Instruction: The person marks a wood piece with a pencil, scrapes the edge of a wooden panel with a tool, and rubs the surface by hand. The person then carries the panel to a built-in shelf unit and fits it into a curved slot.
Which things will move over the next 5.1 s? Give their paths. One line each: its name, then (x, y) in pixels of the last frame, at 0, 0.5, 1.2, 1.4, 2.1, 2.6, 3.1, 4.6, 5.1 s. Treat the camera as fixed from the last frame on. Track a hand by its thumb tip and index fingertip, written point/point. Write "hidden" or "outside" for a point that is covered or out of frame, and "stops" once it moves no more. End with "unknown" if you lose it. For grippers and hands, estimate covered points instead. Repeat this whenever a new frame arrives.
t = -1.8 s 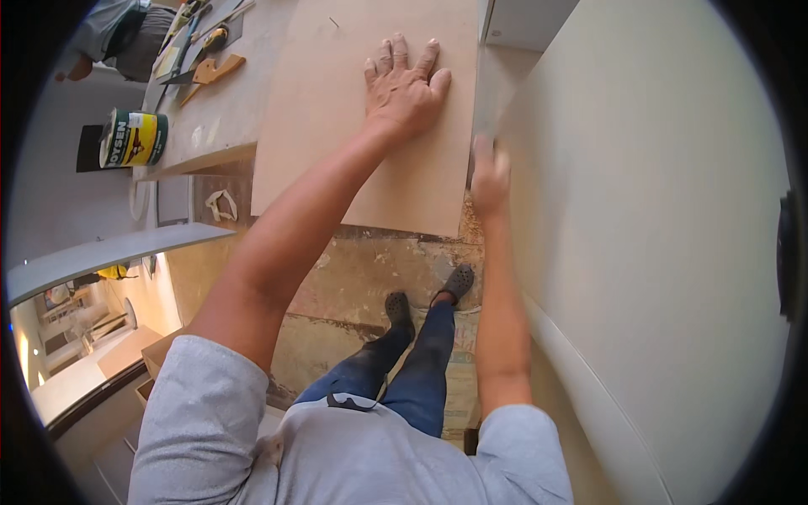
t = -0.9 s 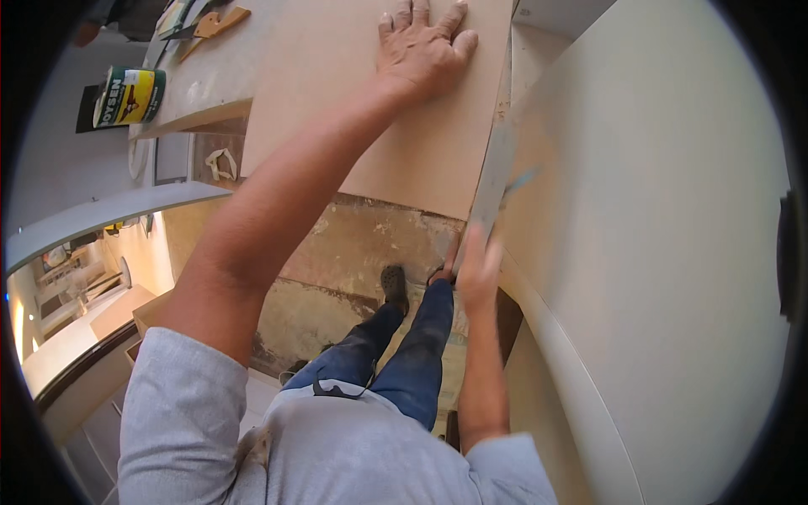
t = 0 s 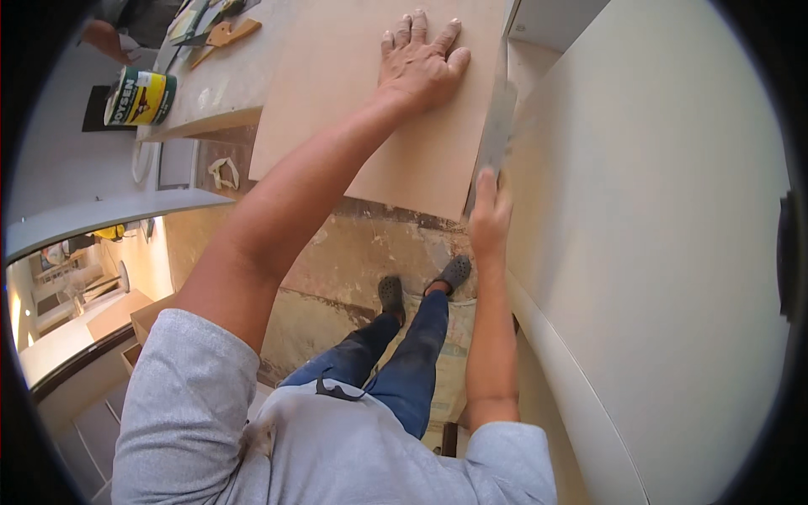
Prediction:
grey hand plane: (497, 139) (461, 234) (519, 17) (512, 56) (505, 93) (513, 72) (516, 192) (529, 185) (515, 183)
right hand: (490, 165)/(478, 168) (462, 255)/(450, 253) (515, 30)/(502, 40) (504, 71)/(492, 77) (495, 118)/(485, 118) (506, 90)/(492, 97) (505, 225)/(488, 235) (489, 199)/(502, 199) (481, 202)/(491, 199)

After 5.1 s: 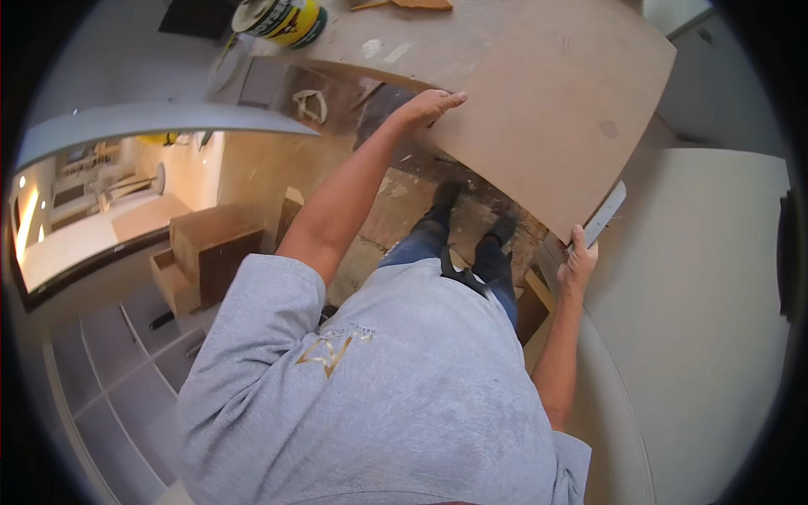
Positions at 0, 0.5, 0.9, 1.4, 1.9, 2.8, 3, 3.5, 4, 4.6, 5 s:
rectangular plywood panel: (558, 107) (548, 90) (535, 106) (539, 94) (535, 81) (540, 90) (535, 92) (538, 81) (497, 110) (507, 94) (514, 99)
grey hand plane: (601, 217) (606, 234) (618, 229) (640, 239) (616, 245) (615, 255) (611, 255) (592, 261) (629, 218) (640, 139) (637, 133)
hand saw with orange wooden handle: (414, 3) (414, 3) (414, 3) (414, 3) outside outside outside outside stops
left hand: (461, 91)/(454, 109) (459, 136)/(447, 146) (453, 185)/(448, 197) (441, 111)/(428, 104) (414, 10)/(417, 0) outside outside outside (393, 31)/(373, 32) (426, 57)/(399, 41) (612, 100)/(611, 72)
right hand: (577, 222)/(580, 220) (581, 238)/(586, 235) (596, 241)/(604, 238) (612, 242)/(626, 245) (590, 238)/(595, 246) (587, 241)/(594, 255) (585, 240)/(592, 254) (565, 247)/(571, 257) (605, 223)/(616, 230) (625, 145)/(624, 146) (634, 138)/(621, 135)

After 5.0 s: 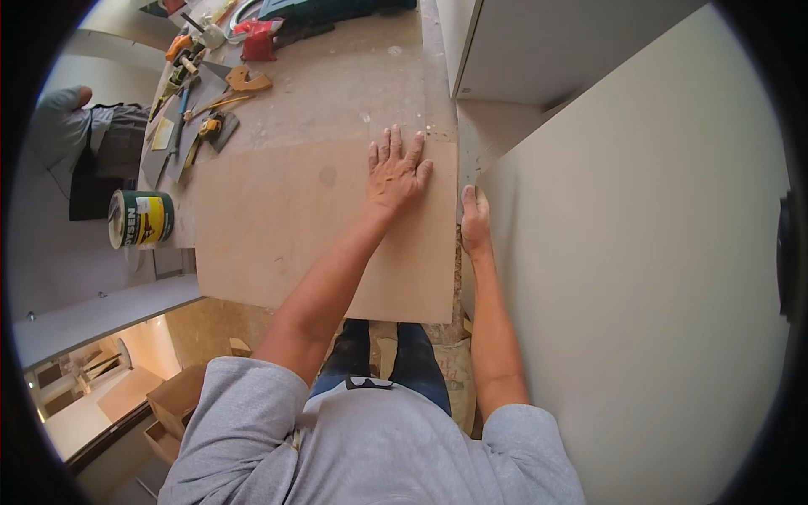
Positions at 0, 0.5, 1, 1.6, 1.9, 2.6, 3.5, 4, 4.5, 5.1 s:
grey hand plane: (471, 174) (465, 109) (455, 99) (445, 97) (450, 100) (507, 105) (494, 93) (484, 174) (475, 157) (469, 228)
right hand: (468, 183)/(456, 186) (467, 173)/(456, 177) (468, 165)/(457, 172) (464, 172)/(456, 174) (468, 177)/(456, 179) (468, 159)/(461, 165) (463, 161)/(454, 166) (459, 222)/(455, 219) (457, 214)/(452, 208) (459, 267)/(455, 260)

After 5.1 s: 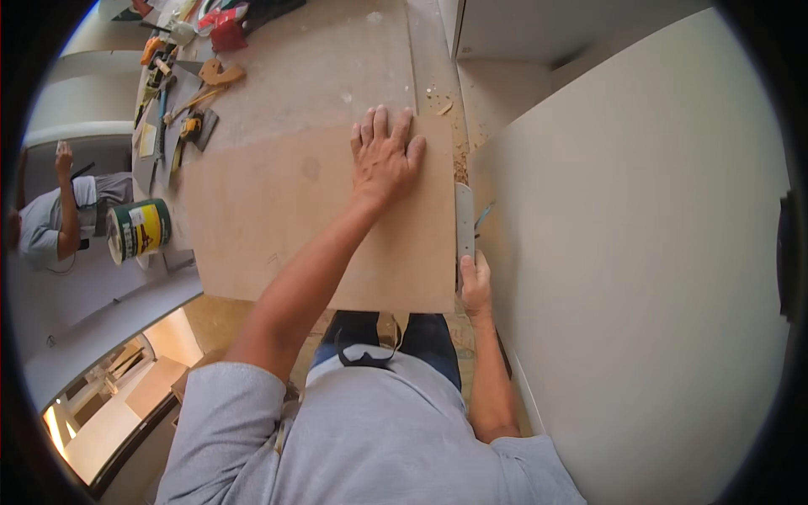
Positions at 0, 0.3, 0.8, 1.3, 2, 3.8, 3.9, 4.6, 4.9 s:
rectangular plywood panel: (318, 217) (318, 217) (318, 217) (318, 208) (303, 205) (260, 212) (241, 232) (182, 244) (171, 336)
grey hand plane: (466, 231) (487, 253) (492, 341) (480, 336) (270, 121) (202, 172) stops
left hand: (421, 133)/(406, 103) (430, 131)/(414, 96) (434, 335)/(456, 305) (336, 286)/(330, 254) (259, 287)/(273, 276) (204, 267)/(228, 237) (188, 268)/(209, 239) (122, 243)/(131, 217) (105, 356)/(110, 267)
right hand: (465, 250)/(462, 240) (488, 257)/(481, 266) (494, 302)/(491, 305) (490, 264)/(485, 268) (339, 91)/(358, 81) (536, 202)/(517, 214) (505, 238)/(501, 221) (530, 262)/(430, 205) (265, 391)/(262, 361)

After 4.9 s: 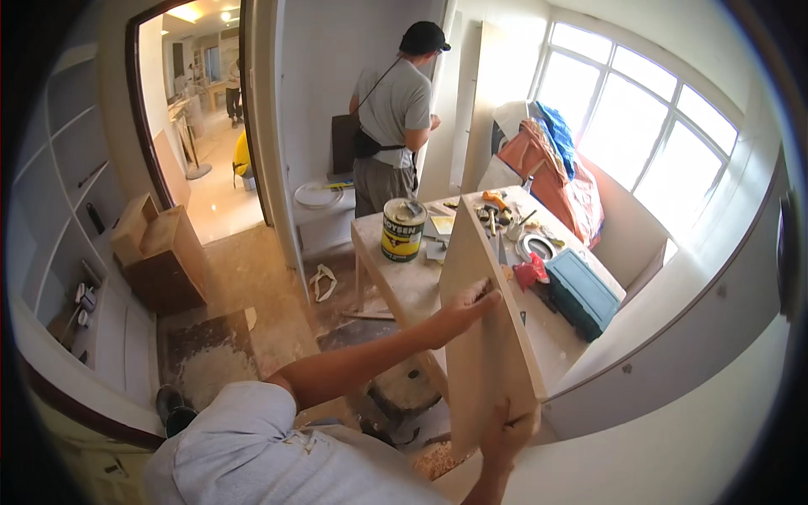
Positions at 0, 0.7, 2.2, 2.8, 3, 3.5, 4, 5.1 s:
rectangular plywood panel: (486, 335) (361, 277) (202, 271) (167, 237) (157, 213) (118, 194) (113, 203) (115, 204)
left hand: (496, 292)/(485, 274) (317, 296)/(325, 279) (101, 298)/(109, 306) (86, 306)/(94, 312) (85, 276)/(93, 281) (79, 228)/(80, 236) (76, 241)/(78, 245) (106, 193)/(101, 197)
right hand: (496, 396)/(509, 391) (310, 332)/(338, 295) (341, 208)/(344, 201) (233, 171)/(232, 175) (209, 157)/(207, 159) (148, 140)/(143, 145) (130, 155)/(126, 161) (201, 179)/(204, 181)

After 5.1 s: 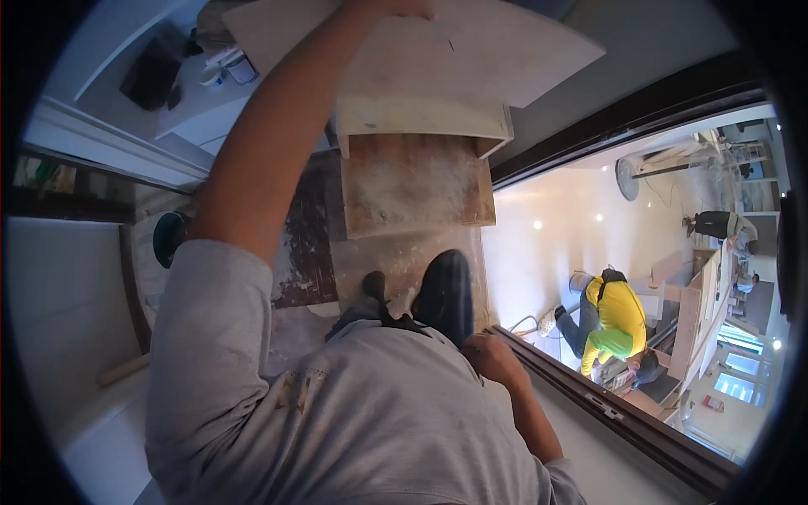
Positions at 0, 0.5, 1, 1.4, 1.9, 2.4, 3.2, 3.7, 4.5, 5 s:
rectangular plywood panel: (417, 50) (417, 52) (441, 36) (426, 29) (431, 46) hidden hidden hidden hidden hidden
left hand: (426, 10)/outside (420, 18)/outside (400, 13)/outside (407, 27)/(395, 23) (406, 45)/(405, 42) unknown
right hand: (468, 345)/(468, 345) (588, 247)/(593, 242) (434, 92)/(441, 86) (417, 103)/(423, 110) (482, 35)/(483, 29) unknown

